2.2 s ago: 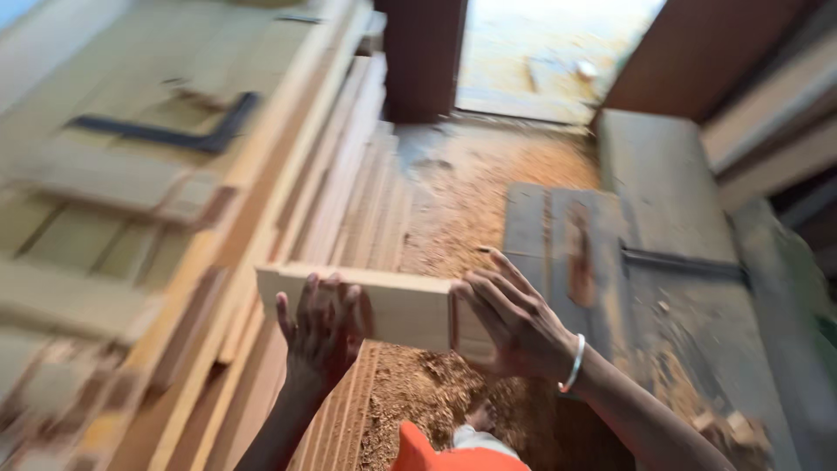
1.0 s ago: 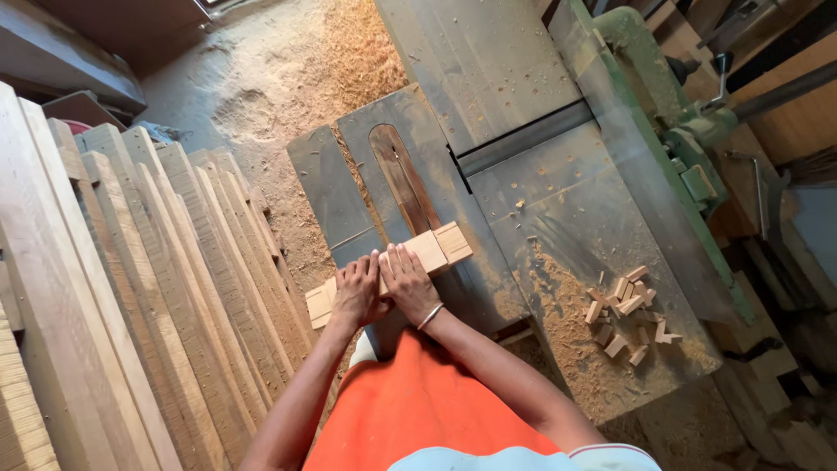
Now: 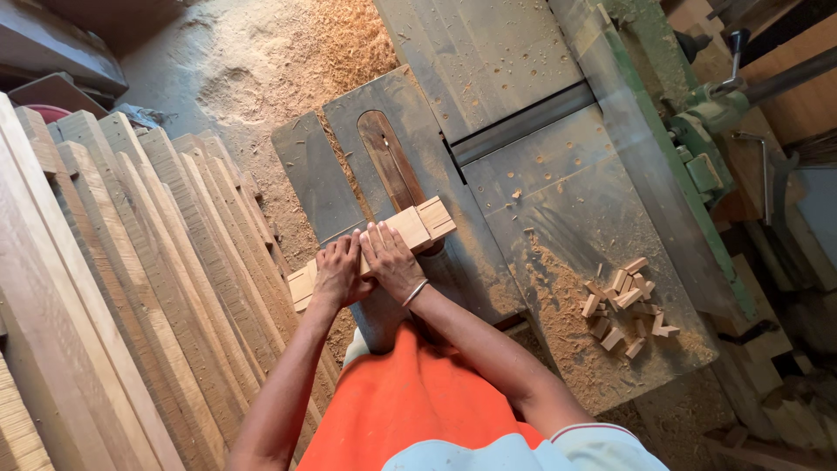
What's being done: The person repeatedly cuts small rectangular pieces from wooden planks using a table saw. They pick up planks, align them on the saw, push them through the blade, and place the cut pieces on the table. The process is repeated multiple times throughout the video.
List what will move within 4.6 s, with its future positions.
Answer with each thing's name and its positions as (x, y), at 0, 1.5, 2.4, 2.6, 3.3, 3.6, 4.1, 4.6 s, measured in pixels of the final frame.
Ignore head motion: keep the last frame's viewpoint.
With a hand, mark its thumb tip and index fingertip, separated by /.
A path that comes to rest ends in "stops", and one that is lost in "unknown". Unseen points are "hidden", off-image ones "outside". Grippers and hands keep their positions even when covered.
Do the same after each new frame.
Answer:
short wooden plank with tenon ends: (373, 254) (379, 339) (400, 366) (396, 363) (409, 298) (405, 319) (410, 312) (362, 340)
left hand: (372, 280)/(355, 229) (351, 350)/(370, 355) (369, 366)/(382, 378) (366, 360)/(377, 372) (401, 341)/(391, 299) (407, 340)/(424, 294) (396, 357)/(394, 302) (353, 363)/(370, 329)
right hand: (363, 276)/(361, 229) (496, 319)/(473, 305) (493, 325)/(492, 330) (487, 311)/(487, 321) (473, 304)/(469, 319) (465, 331)/(465, 336) (479, 297)/(486, 303) (528, 253)/(535, 245)

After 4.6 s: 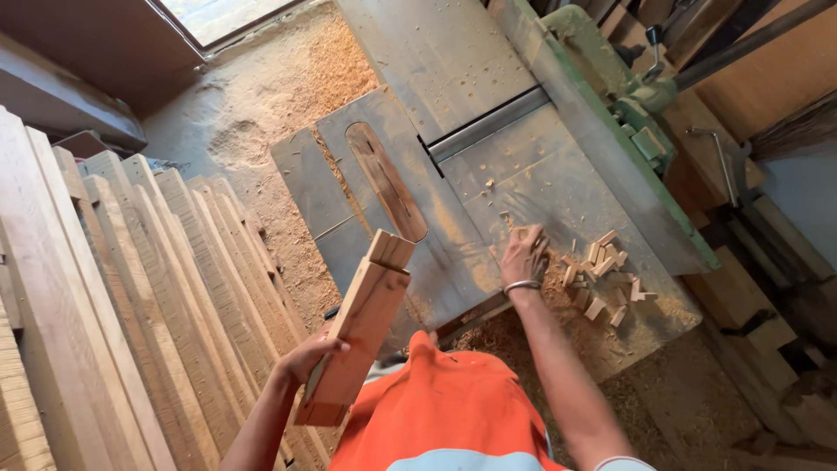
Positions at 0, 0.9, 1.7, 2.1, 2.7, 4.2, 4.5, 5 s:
short wooden plank with tenon ends: (356, 330) (374, 275) (361, 248) (360, 244) (356, 236) (389, 345) (381, 311) (363, 296)
small rectangular wood offcut: (531, 235) (558, 233) stops
small rectangular wood offcut: hidden hidden hidden hidden hidden (523, 282) (543, 268) (571, 247)
left hand: (346, 348)/(364, 322) (359, 296)/(354, 259) (340, 269)/(338, 232) (342, 266)/(335, 227) (342, 264)/(333, 221) (370, 370)/(381, 369) (370, 330)/(379, 318) (409, 308)/(418, 302)
right hand: (508, 241)/(513, 234) (369, 277)/(359, 258) (359, 249)/(344, 233) (355, 244)/(341, 229) (351, 235)/(337, 220) (513, 284)/(502, 292) (572, 262)/(605, 247) (358, 354)/(349, 276)

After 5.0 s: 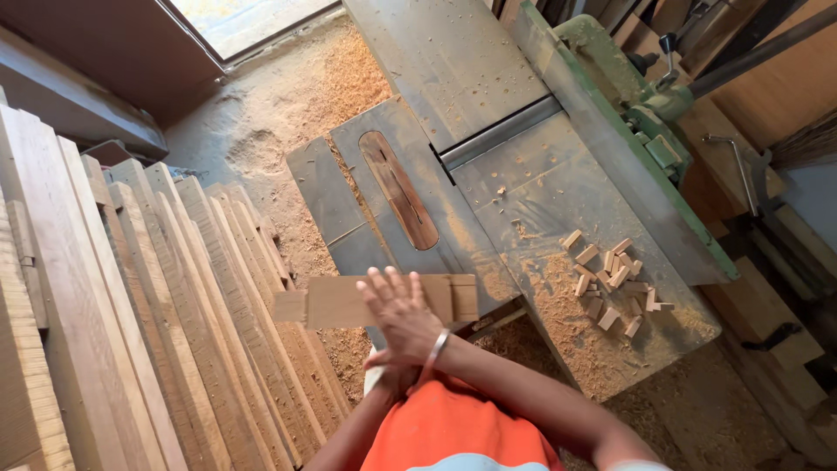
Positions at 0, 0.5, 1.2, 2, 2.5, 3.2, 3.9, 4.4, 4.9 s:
short wooden plank with tenon ends: (375, 301) (404, 291) (373, 265) (371, 253) (368, 247) (378, 265) (406, 331) (405, 355) (395, 315)
left hand: (420, 314)/(430, 308) (370, 352)/(342, 308) (344, 300)/(340, 262) (338, 281)/(337, 252) (335, 272)/(334, 246) (346, 302)/(345, 268) (353, 383)/(373, 359) (362, 402)/(379, 390) (364, 341)/(374, 336)
right hand: (370, 359)/(361, 281) (393, 324)/(368, 286) (374, 262)/(369, 251) (371, 252)/(366, 240) (367, 244)/(361, 234) (378, 263)/(378, 258) (511, 298)/(477, 284) (509, 277)/(506, 282) (415, 353)/(388, 308)

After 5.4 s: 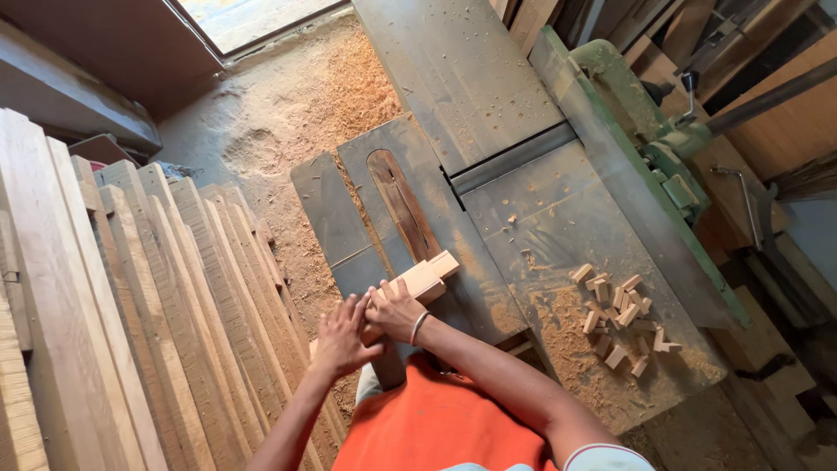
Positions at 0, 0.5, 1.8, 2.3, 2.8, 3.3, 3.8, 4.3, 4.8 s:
short wooden plank with tenon ends: (385, 304) (377, 282) (372, 268) (389, 331) (403, 388) (402, 386) (431, 344) (422, 351) (411, 368)
left hand: (379, 350)/(364, 294) (360, 325)/(350, 274) (353, 304)/(347, 257) (368, 372)/(375, 342) (357, 423)/(382, 391) (368, 414)/(386, 388) (406, 372)/(426, 324) (397, 386)/(413, 352) (376, 402)/(398, 369)
right hand: (375, 318)/(369, 302) (370, 294)/(360, 277) (365, 277)/(356, 262) (416, 327)/(414, 319) (488, 339)/(469, 335) (487, 319)/(470, 324) (477, 342)/(459, 349) (511, 324)/(513, 315) (559, 306)/(544, 317)

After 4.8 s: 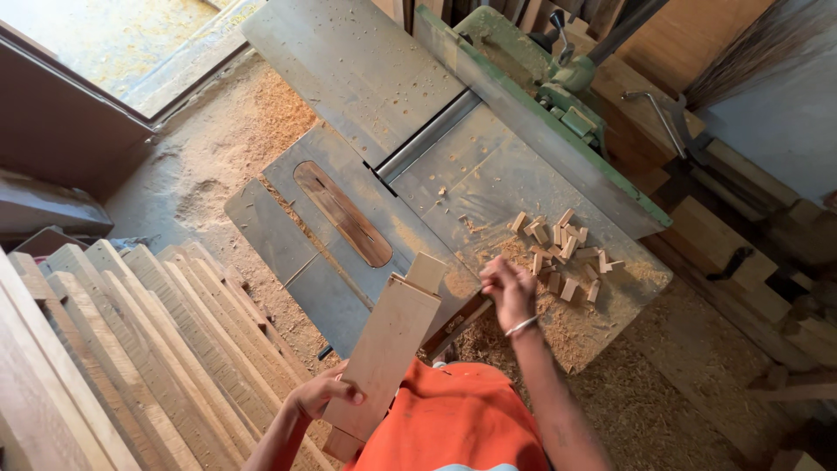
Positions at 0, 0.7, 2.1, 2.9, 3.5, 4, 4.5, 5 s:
short wooden plank with tenon ends: (385, 356) (309, 394) outside outside hidden hidden hidden hidden
short wooden plank with tenon ends: hidden hidden outside outside outside (345, 356) (338, 305) (328, 283)
left hand: (356, 397)/(376, 362) (330, 441)/(327, 413) outside outside outside (366, 376)/(331, 334) (354, 331)/(324, 283) (343, 314)/(313, 262)
right hand: (498, 256)/(491, 271) (341, 409)/(336, 382) outside outside outside (377, 373)/(350, 347) (341, 303)/(323, 279) (330, 284)/(313, 261)

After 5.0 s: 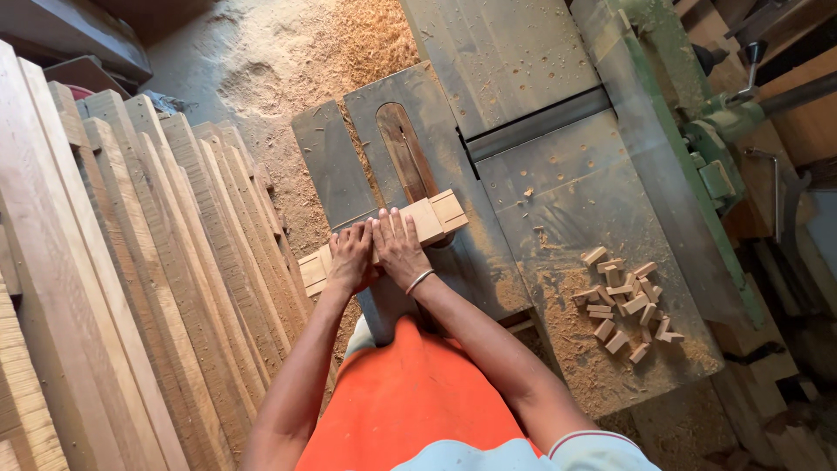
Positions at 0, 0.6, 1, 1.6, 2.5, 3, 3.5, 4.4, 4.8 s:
short wooden plank with tenon ends: (383, 243) (381, 237) (380, 232) (383, 290) (382, 344) (399, 318) (390, 268) (381, 242) (379, 236)
left hand: (382, 273)/(370, 212) (377, 268)/(367, 208) (374, 264)/(366, 203) (370, 317)/(381, 283) (351, 355)/(382, 336) (396, 302)/(409, 297) (387, 280)/(370, 237) (369, 272)/(357, 223) (368, 273)/(356, 219)
right hand: (380, 240)/(372, 211) (379, 237)/(369, 208) (377, 232)/(367, 203) (473, 266)/(499, 242) (562, 257)/(566, 266) (399, 310)/(386, 285) (383, 261)/(376, 241) (374, 243)/(364, 224) (371, 236)/(361, 218)

